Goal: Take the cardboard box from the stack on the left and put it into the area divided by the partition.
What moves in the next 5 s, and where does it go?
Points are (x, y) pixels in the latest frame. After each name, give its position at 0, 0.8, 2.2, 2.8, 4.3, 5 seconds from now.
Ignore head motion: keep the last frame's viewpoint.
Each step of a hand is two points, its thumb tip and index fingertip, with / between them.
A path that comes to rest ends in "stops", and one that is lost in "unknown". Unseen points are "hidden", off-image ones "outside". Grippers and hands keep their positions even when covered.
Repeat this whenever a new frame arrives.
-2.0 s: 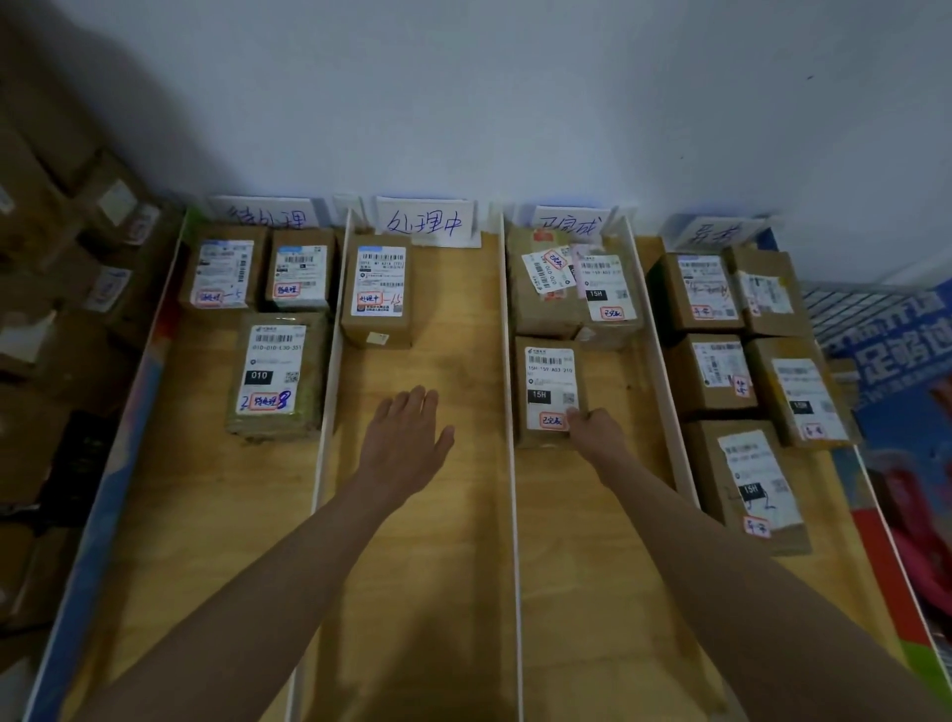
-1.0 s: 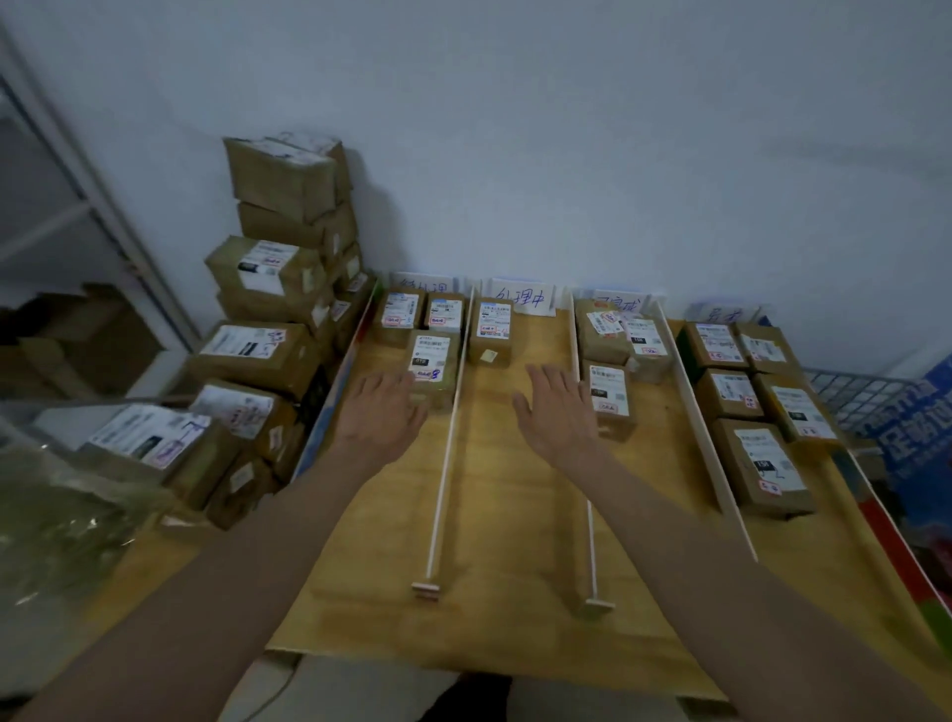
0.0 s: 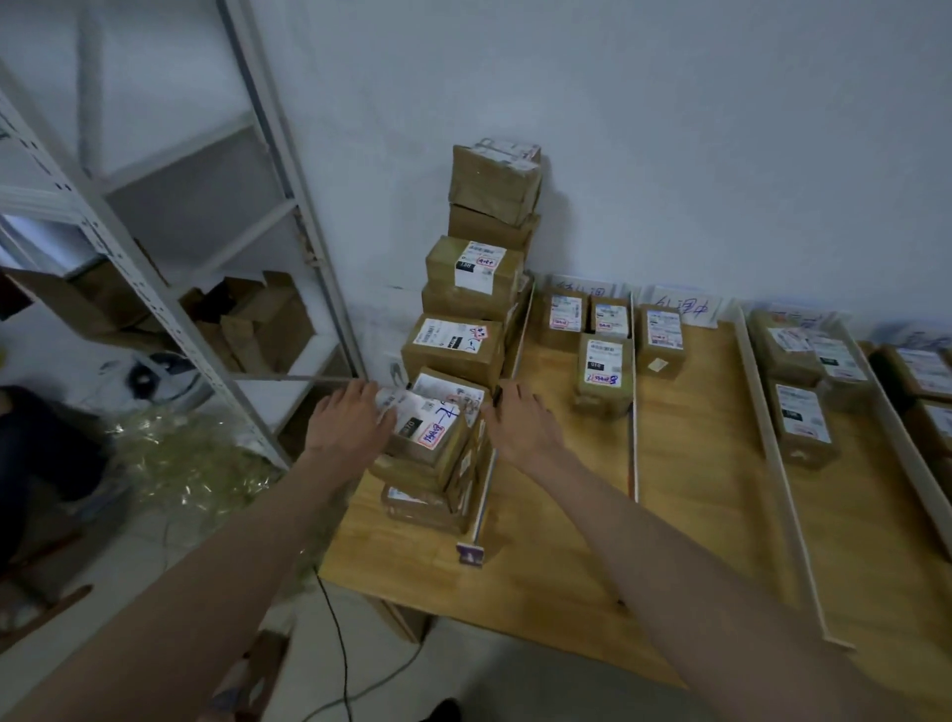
cardboard box marked with blue 7: (418, 435) (424, 406) (562, 408) (562, 369) (552, 356) (550, 358)
left hand: (392, 407)/(377, 386) (415, 366)/(409, 352) (557, 400)/(533, 413) (556, 361)/(533, 374) (549, 386)/(542, 363) (580, 369)/(567, 343)
right hand: (487, 400)/(500, 388) (441, 395)/(459, 410) (659, 407)/(667, 401) (663, 376)/(674, 364) (648, 381)/(656, 375) (661, 371)/(678, 354)

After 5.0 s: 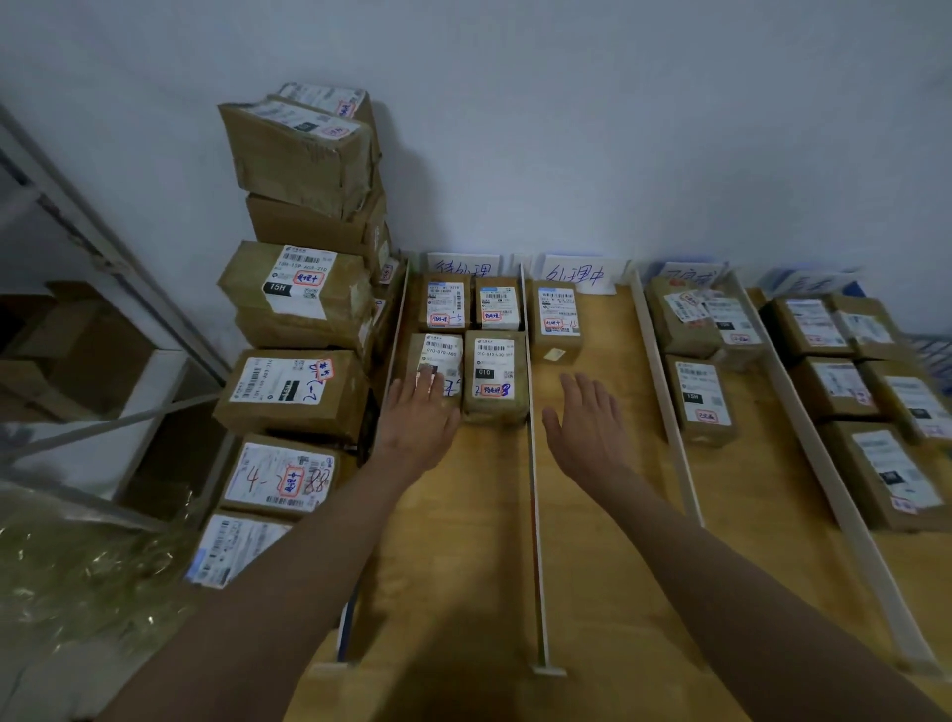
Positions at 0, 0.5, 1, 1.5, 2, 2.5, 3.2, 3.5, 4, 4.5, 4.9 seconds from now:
cardboard box with wraparound 15H label: (296, 286) (296, 286) (296, 286) (296, 286) (296, 288) (296, 320) (528, 425) (623, 436) (673, 406) (644, 354) (612, 336)
left hand: (455, 406)/(437, 369) (377, 441)/(349, 398) (243, 384)/(216, 340) (222, 274)/(201, 243) (246, 275)/(240, 281) (234, 278)/(242, 276) (440, 383)/(430, 350) (516, 417)/(496, 383) (581, 410)/(547, 380) (568, 345)/(544, 331) (555, 329)/(538, 315)
right hand: (549, 404)/(567, 372) (517, 431)/(535, 395) (392, 365)/(416, 336) (333, 291)/(372, 283) (334, 279)/(353, 281) (309, 310)/(332, 326) (536, 434)/(544, 448) (636, 445)/(638, 457) (694, 410)/(694, 424) (660, 350)/(664, 372) (621, 334)/(619, 357)

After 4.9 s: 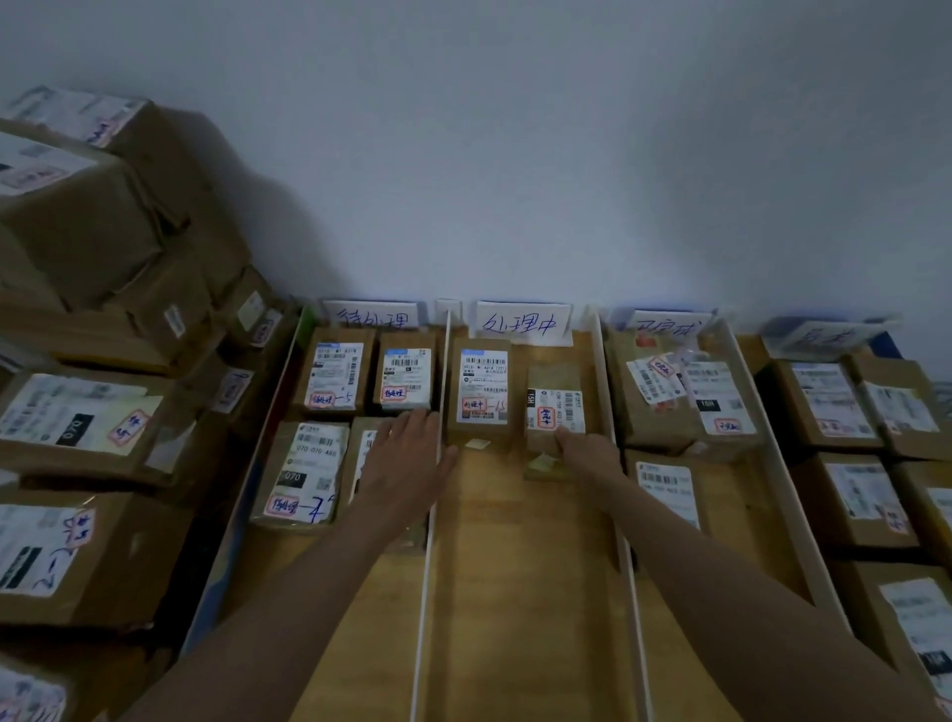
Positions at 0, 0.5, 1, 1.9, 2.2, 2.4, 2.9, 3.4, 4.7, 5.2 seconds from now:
cardboard box with wraparound 15H label: (555, 418) (559, 393) stops
cardboard box with blue-cornered label: (30, 697) (30, 697) (30, 697) (30, 697) (30, 697) (30, 697) outside outside (263, 686) (260, 613)
left hand: (453, 439)/(438, 410) (441, 439)/(428, 416) (381, 515)/(362, 453) outside outside outside outside outside outside/(52, 664) (59, 704)/(82, 647)
right hand: (559, 427)/(558, 454) (566, 409)/(577, 420) (548, 483)/(564, 427) outside outside outside outside outside outside (262, 652)/(295, 637)

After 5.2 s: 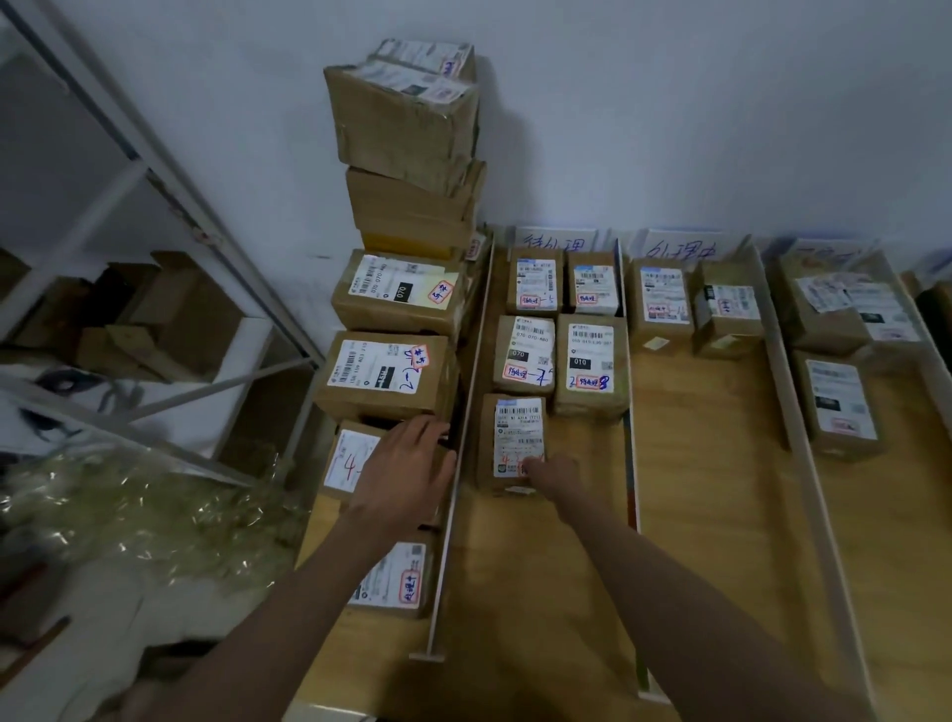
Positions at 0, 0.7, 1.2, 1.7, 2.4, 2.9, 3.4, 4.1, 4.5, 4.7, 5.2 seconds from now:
cardboard box marked with red 4: (375, 466) (375, 466) (378, 469) (362, 482) (439, 537) (622, 563) (753, 512) (711, 419) (671, 386) (663, 373) (666, 378)
left hand: (449, 448)/(445, 424) (380, 465)/(373, 434) (350, 489)/(330, 453) (332, 475)/(322, 438) (391, 496)/(391, 445) (530, 544)/(528, 495) (650, 521)/(626, 474) (635, 419)/(614, 388) (614, 390)/(595, 363) (606, 395)/(586, 368) (605, 418)/(587, 393)
right hand: (528, 461)/(537, 462) (504, 451)/(526, 427) (420, 483)/(433, 443) (385, 487)/(406, 482) (473, 559)/(483, 549) (653, 599)/(663, 611) (784, 540)/(781, 549) (738, 432)/(740, 444) (691, 399)/(698, 410) (681, 388)/(691, 400) (720, 390)/(733, 379)

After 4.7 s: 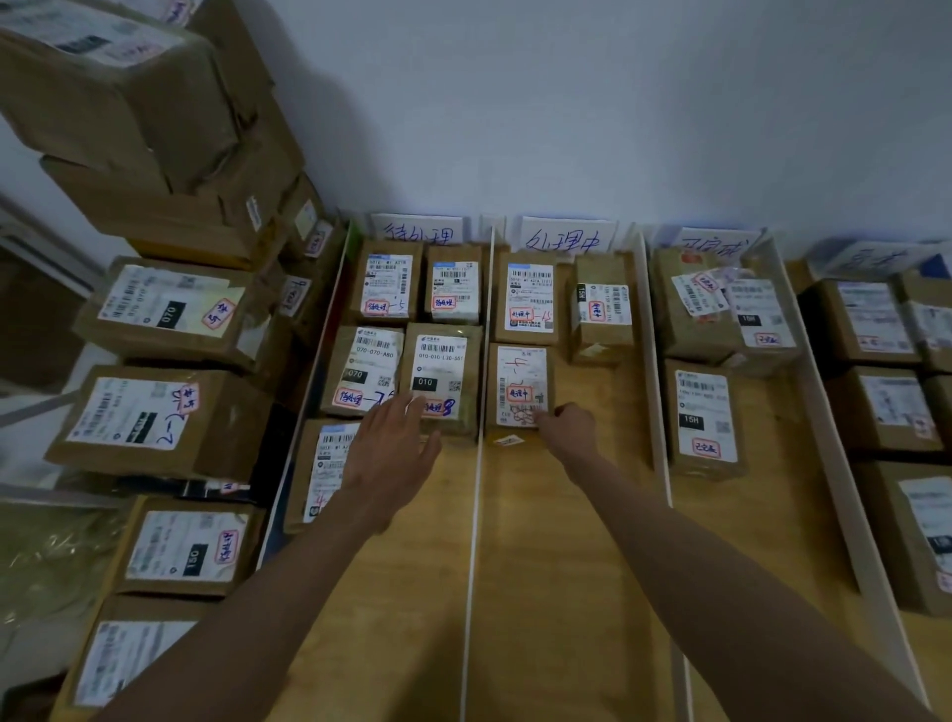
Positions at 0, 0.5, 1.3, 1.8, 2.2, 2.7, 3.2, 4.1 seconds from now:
flat cardboard box with red-stamped label: (137, 657) (137, 657) (137, 657) (137, 657) (141, 664) (87, 688) (53, 693) (229, 589)
left hand: (434, 430)/(419, 396) (420, 464)/(407, 431) (203, 672)/(183, 614) (74, 708)/(68, 653) outside/(87, 658) outside/(45, 704) outside/(10, 718) (165, 637)/(179, 603)
right hand: (537, 410)/(552, 420) (561, 422)/(582, 405) (427, 599)/(451, 531) (255, 661)/(286, 599) (166, 707)/(186, 650) outside/(121, 703) outside/(81, 707) (333, 626)/(372, 571)

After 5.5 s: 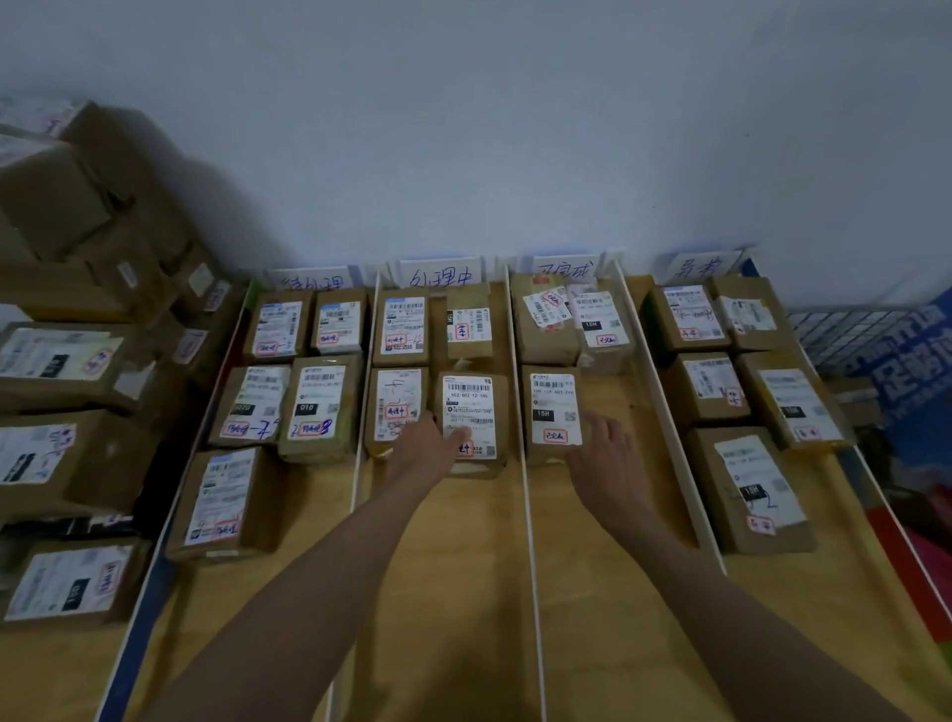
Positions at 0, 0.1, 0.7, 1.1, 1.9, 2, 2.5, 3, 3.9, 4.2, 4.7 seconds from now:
flat cardboard box with red-stamped label: (473, 421) (477, 417) (473, 414) (466, 397) stops
large cardboard box marked 2-2: (59, 463) (59, 463) (59, 463) (59, 463) (59, 463) (59, 463) (59, 463) (63, 460) (73, 495) (94, 508) (250, 544)
left hand: (469, 424)/(440, 431) (474, 421)/(446, 428) (488, 458)/(469, 415) (475, 432)/(459, 390) (158, 494)/(132, 449) (94, 510)/(67, 467) outside outside outside outside (88, 542)/(120, 494)
right hand: (572, 448)/(582, 413) (575, 445)/(585, 413) (558, 429)/(571, 402) (558, 427)/(569, 400) (337, 443)/(349, 398) (286, 454)/(301, 404) (104, 489)/(141, 435) (30, 487)/(68, 448) (15, 499)/(64, 493) (57, 515)/(89, 525) (216, 605)/(235, 627)

